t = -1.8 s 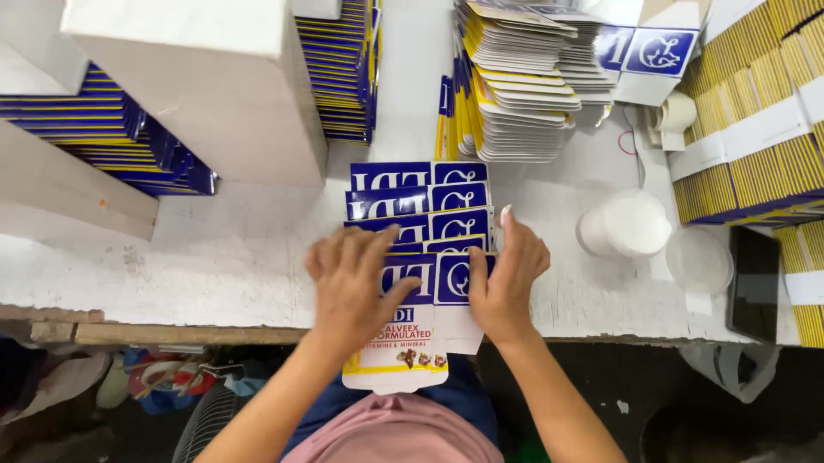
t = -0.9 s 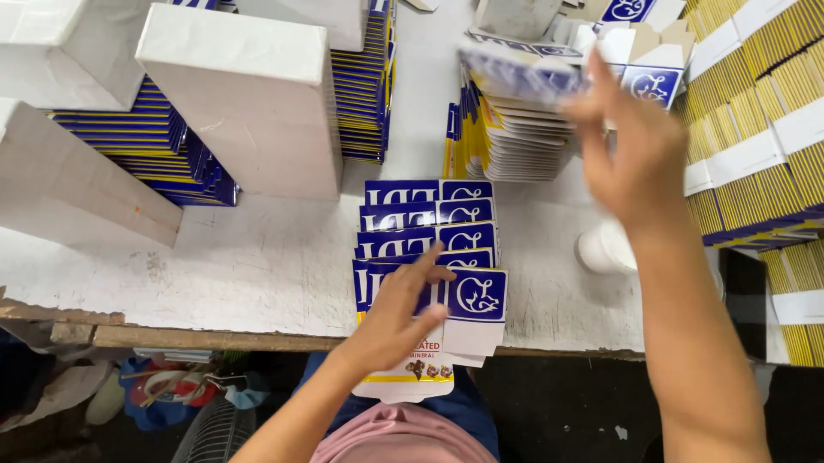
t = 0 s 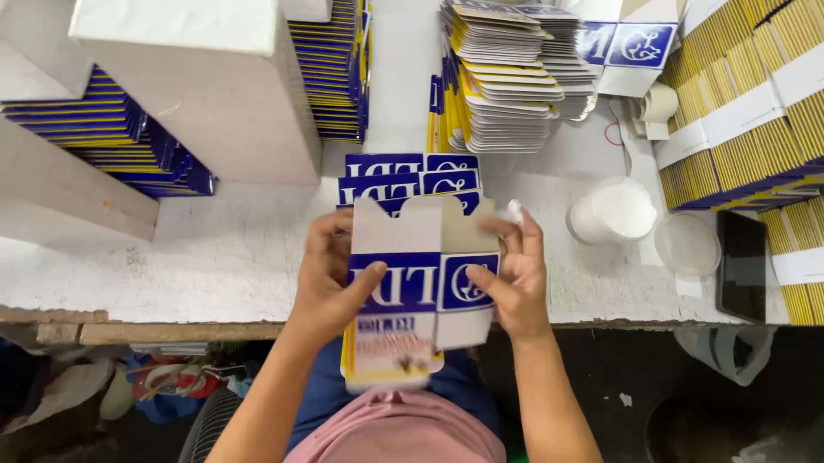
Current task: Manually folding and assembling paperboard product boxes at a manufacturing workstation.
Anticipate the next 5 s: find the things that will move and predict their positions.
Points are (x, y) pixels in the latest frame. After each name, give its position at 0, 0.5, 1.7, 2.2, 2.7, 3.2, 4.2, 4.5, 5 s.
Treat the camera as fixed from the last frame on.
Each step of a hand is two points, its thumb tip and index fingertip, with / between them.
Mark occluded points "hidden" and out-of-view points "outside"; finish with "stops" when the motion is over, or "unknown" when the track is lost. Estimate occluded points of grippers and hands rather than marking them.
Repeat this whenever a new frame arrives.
blue and white LDI carton: (412, 286) (425, 275) (411, 277) (421, 296) (407, 302) (408, 299) stops
left hand: (381, 266)/(362, 225) (423, 290)/(373, 229) (419, 287)/(368, 237) (407, 286)/(378, 263) (374, 239)/(354, 217) (434, 278)/(437, 258) (436, 281)/(449, 251) (436, 283)/(449, 253) (378, 239)/(413, 235)
right hand: (467, 268)/(496, 212) (588, 223)/(627, 181) (444, 257)/(420, 231) (503, 260)/(533, 213) (469, 235)/(479, 208) (459, 235)/(507, 193) outside outside (504, 334)/(492, 287)

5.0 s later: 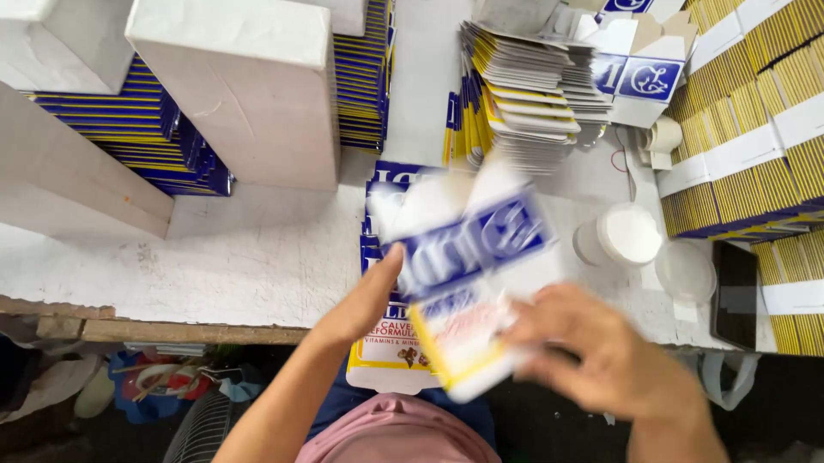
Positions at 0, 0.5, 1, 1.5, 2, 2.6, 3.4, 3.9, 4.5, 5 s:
blue and white LDI carton: (470, 270) (434, 318) (439, 295) (436, 293) (440, 300) (423, 329) (430, 315) (430, 315) hidden hidden
blue and white LDI carton: hidden hidden hidden hidden hidden hidden hidden (503, 160) (459, 330) (474, 290)
left hand: (401, 251)/(431, 249) (393, 257)/(414, 244) (437, 304)/(403, 249) (434, 304)/(398, 247) (422, 297)/(393, 270) (397, 251)/(355, 212) (454, 313)/(476, 280) (438, 288)/(437, 238) (410, 275)/(418, 239) (435, 303)/(406, 250)
right hand: (523, 352)/(519, 305) (481, 312)/(508, 235) (498, 282)/(536, 231) (486, 277)/(494, 250) (489, 282)/(528, 233) (487, 271)/(509, 236) (573, 73)/(588, 34) (569, 255)/(557, 247) (487, 322)/(493, 250) (511, 276)/(549, 234)

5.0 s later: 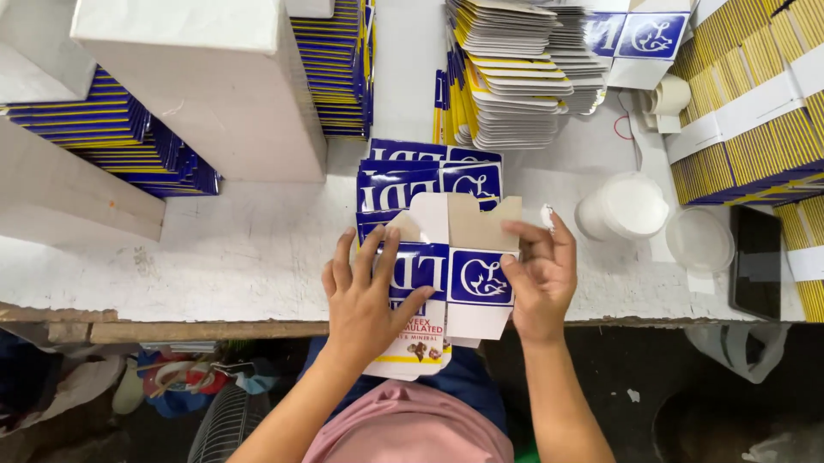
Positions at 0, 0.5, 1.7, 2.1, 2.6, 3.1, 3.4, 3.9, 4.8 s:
stack of folded blue and yellow cartons: (427, 193) (427, 193) (421, 207) (378, 210) stops
blue and white LDI carton: (440, 280) (425, 283) (404, 302) (375, 297) (375, 297) (375, 297) hidden hidden hidden
blue and white LDI carton: hidden hidden hidden hidden outside (480, 187) (439, 291) (404, 306) (421, 303)
left hand: (427, 291)/(393, 239) (425, 287)/(384, 236) (399, 245)/(366, 192) (449, 284)/(445, 270) (444, 287)/(444, 273) (393, 278)/(417, 233) (398, 270)/(414, 276) (349, 247)/(375, 224) (392, 265)/(402, 246)
right hand: (504, 258)/(542, 212) (440, 276)/(442, 229) (472, 247)/(520, 207) (496, 214)/(535, 173) (530, 10)/outside (500, 285)/(517, 304) (504, 300)/(540, 233) (469, 302)/(510, 217) (470, 270)/(500, 216)

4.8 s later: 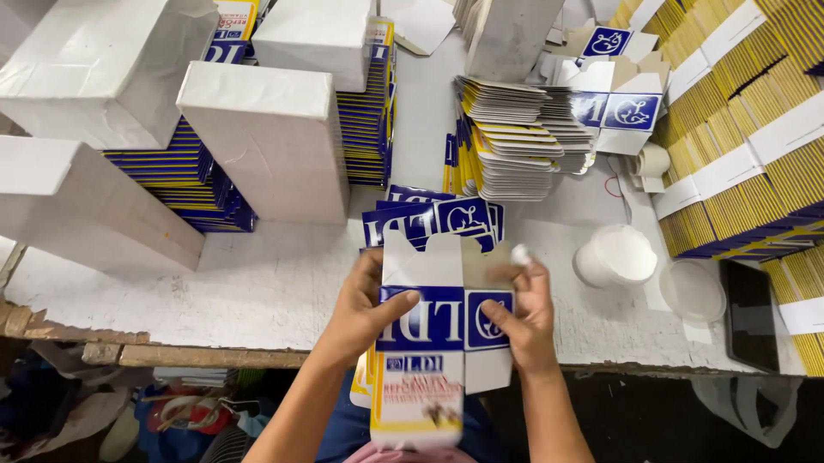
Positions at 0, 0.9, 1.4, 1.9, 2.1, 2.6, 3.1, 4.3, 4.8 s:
stack of folded blue and yellow cartons: (431, 229) (431, 229) (431, 229) (431, 229) (431, 229) (431, 229) (431, 229) (431, 229) (481, 280)
blue and white LDI carton: (438, 332) (439, 310) (436, 302) (447, 342) (427, 333) (446, 328) (446, 328) (446, 328) (444, 320)
left hand: (413, 294)/(421, 278) (436, 313)/(402, 266) (435, 314)/(397, 268) (425, 301)/(429, 296) (401, 291)/(397, 297) (458, 302)/(427, 248) (448, 290)/(426, 241) (448, 288)/(424, 240) (452, 262)/(427, 198)
right hand: (483, 302)/(509, 254) (483, 292)/(475, 253) (448, 295)/(434, 262) (527, 294)/(563, 255) (494, 281)/(507, 248) (568, 308)/(560, 267) (622, 388)/(688, 383) (621, 389)/(652, 370) (536, 343)/(599, 317)

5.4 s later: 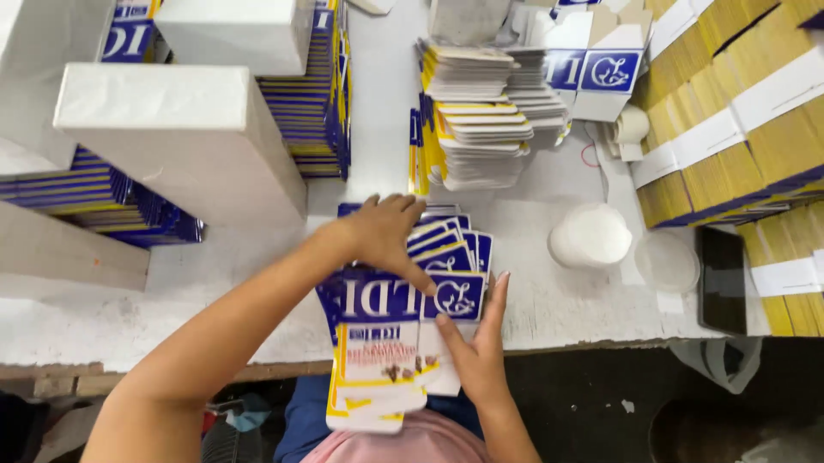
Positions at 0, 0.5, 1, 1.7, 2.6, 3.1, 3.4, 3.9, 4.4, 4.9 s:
stack of folded blue and yellow cartons: (399, 302) (386, 317) (383, 329) (340, 294) (254, 259) (240, 242) (241, 244) (229, 252) (245, 248) (323, 262)
blue and white LDI carton: (402, 328) (398, 353) (395, 361) hidden hidden hidden hidden hidden hidden hidden
left hand: (423, 298)/(421, 197) (384, 328)/(402, 273) (370, 347)/(414, 291) (297, 273)/(300, 242) (324, 326)/(202, 283) (299, 321)/(254, 260) (286, 326)/(259, 267) (294, 293)/(240, 259) (301, 314)/(253, 277) (299, 352)/(222, 287)
right hand: (443, 318)/(507, 277) (444, 345)/(479, 280) (434, 349)/(466, 284) (461, 254)/(431, 206) (341, 230)/(358, 185) (335, 206)/(339, 175) (342, 203)/(344, 176) (328, 222)/(350, 179) (320, 206)/(340, 170) (376, 197)/(379, 181)

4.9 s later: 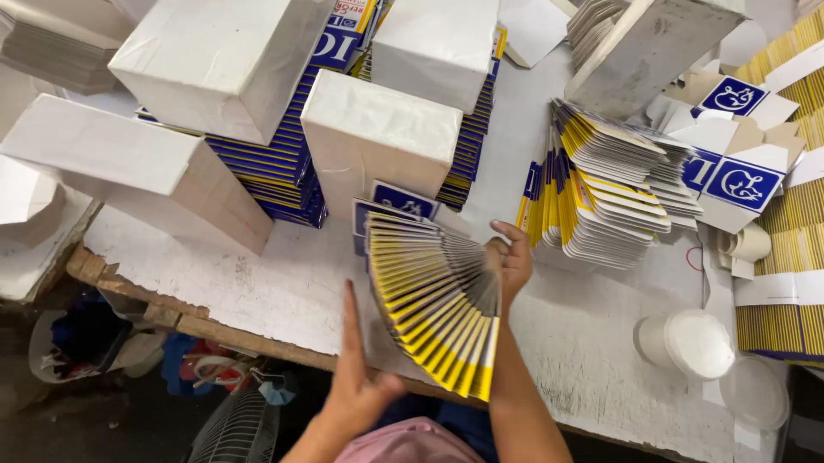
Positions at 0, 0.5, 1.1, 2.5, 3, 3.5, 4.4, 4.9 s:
stack of folded blue and yellow cartons: (431, 289) (482, 346) (484, 344) (511, 328) (492, 317) (492, 322) (519, 378) (513, 355)
left hand: (401, 375)/(341, 287) (370, 312)/(371, 252) (500, 380)/(393, 326) (536, 351)/(528, 276) (521, 349)/(522, 275) (509, 347)/(521, 279) (495, 360)/(452, 319) (492, 365)/(472, 285)
right hand: (487, 238)/(495, 224) (509, 257)/(507, 238) (521, 265)/(532, 257) (536, 298)/(516, 216) (521, 306)/(512, 215) (515, 299)/(532, 259) (636, 375)/(634, 305) (628, 339)/(621, 294)

